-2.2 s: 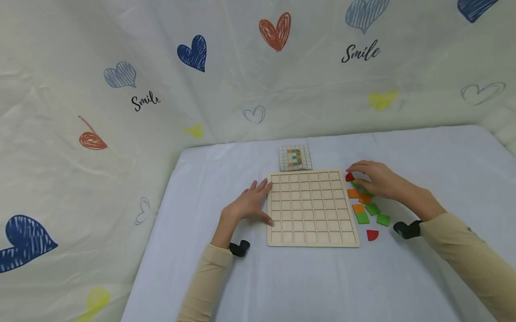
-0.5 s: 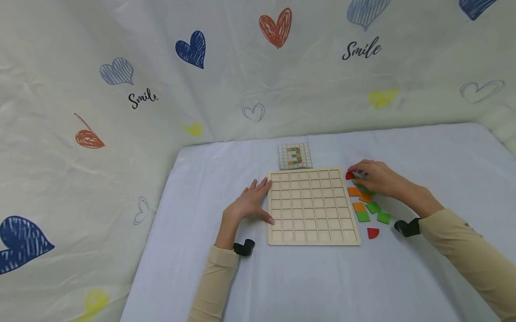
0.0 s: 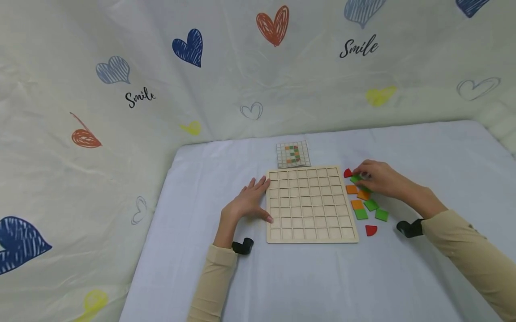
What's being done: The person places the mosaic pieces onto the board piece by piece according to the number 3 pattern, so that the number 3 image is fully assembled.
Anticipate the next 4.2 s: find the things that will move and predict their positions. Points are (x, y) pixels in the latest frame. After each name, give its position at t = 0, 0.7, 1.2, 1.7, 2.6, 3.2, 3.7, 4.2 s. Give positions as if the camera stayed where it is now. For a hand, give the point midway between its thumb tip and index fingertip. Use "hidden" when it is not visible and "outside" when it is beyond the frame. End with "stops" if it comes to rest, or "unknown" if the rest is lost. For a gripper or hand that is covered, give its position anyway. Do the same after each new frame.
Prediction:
orange square tile: (352, 190) (352, 190) (351, 189) (350, 186) (329, 181) (310, 180) (296, 181) (293, 182)
right hand: (363, 182) (360, 185) (356, 191) (355, 187) (337, 181) (318, 181) (304, 181) (300, 182)

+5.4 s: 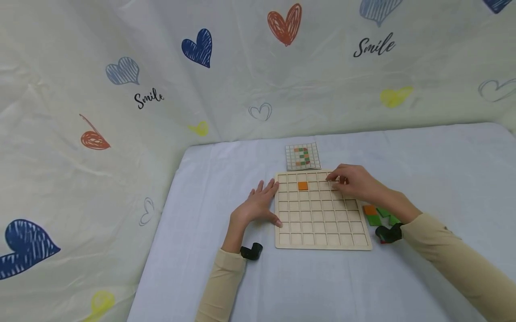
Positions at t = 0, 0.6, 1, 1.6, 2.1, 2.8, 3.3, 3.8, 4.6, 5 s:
green square tile: (369, 184) (369, 184) (369, 184) (369, 183) (369, 183) (366, 184) (352, 182) (338, 181) (318, 183) (313, 185)
right hand: (338, 185) (360, 188) (373, 188) (374, 186) (374, 185) (374, 184) (361, 184) (346, 183) (325, 184) (320, 187)

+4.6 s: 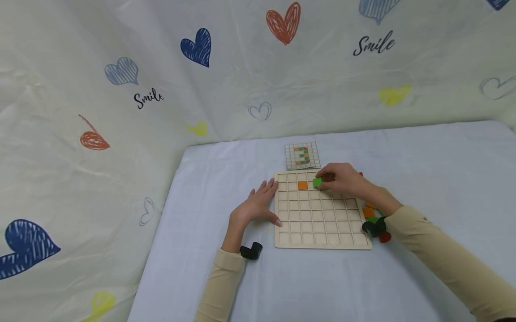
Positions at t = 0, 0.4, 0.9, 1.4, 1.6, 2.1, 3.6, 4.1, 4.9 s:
red quarter-circle tile: (360, 174) (360, 174) (360, 174) hidden hidden hidden (360, 177) (359, 177) (336, 181)
right hand: (325, 183) (320, 186) (322, 186) (337, 183) (343, 183) (358, 182) (367, 180) (366, 179) (343, 182)

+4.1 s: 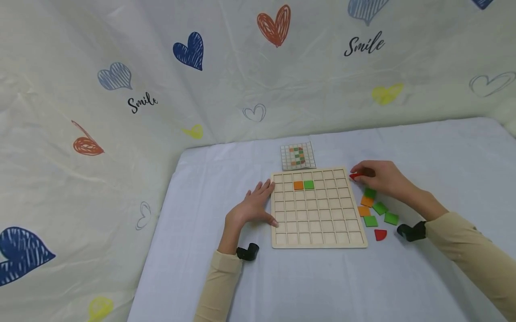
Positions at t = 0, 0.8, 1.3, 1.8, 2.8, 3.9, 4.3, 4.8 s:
red quarter-circle tile: (353, 175) (331, 180) (321, 183) stops
right hand: (360, 178) (338, 181) (326, 181) (325, 182) (340, 184) (376, 195) (377, 195) (373, 189)

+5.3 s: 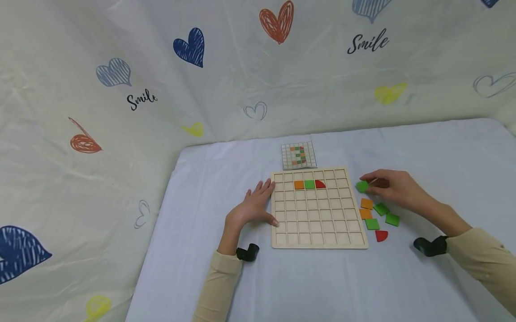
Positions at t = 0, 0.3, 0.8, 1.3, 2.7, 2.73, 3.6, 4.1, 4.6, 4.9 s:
green square tile: (363, 186) (357, 185) (343, 187) (335, 188) (322, 193) stops
right hand: (373, 187) (367, 187) (353, 188) (345, 189) (330, 195) (330, 195) (337, 194) (346, 195) (360, 196) (367, 200)

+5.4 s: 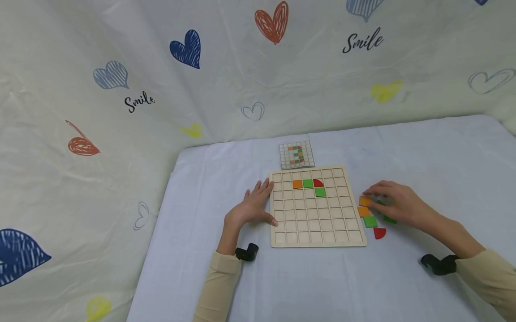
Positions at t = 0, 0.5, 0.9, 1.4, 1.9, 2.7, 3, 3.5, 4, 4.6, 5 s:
green square tile: (379, 205) (379, 205) (379, 207) (379, 204) (377, 201) (358, 197) (351, 196) (338, 196) (326, 197) (315, 201) (311, 202)
right hand: (374, 203) (383, 210) (384, 211) (384, 207) (386, 202) (366, 200) (360, 198) (346, 197) (335, 200) (323, 203) (319, 204)

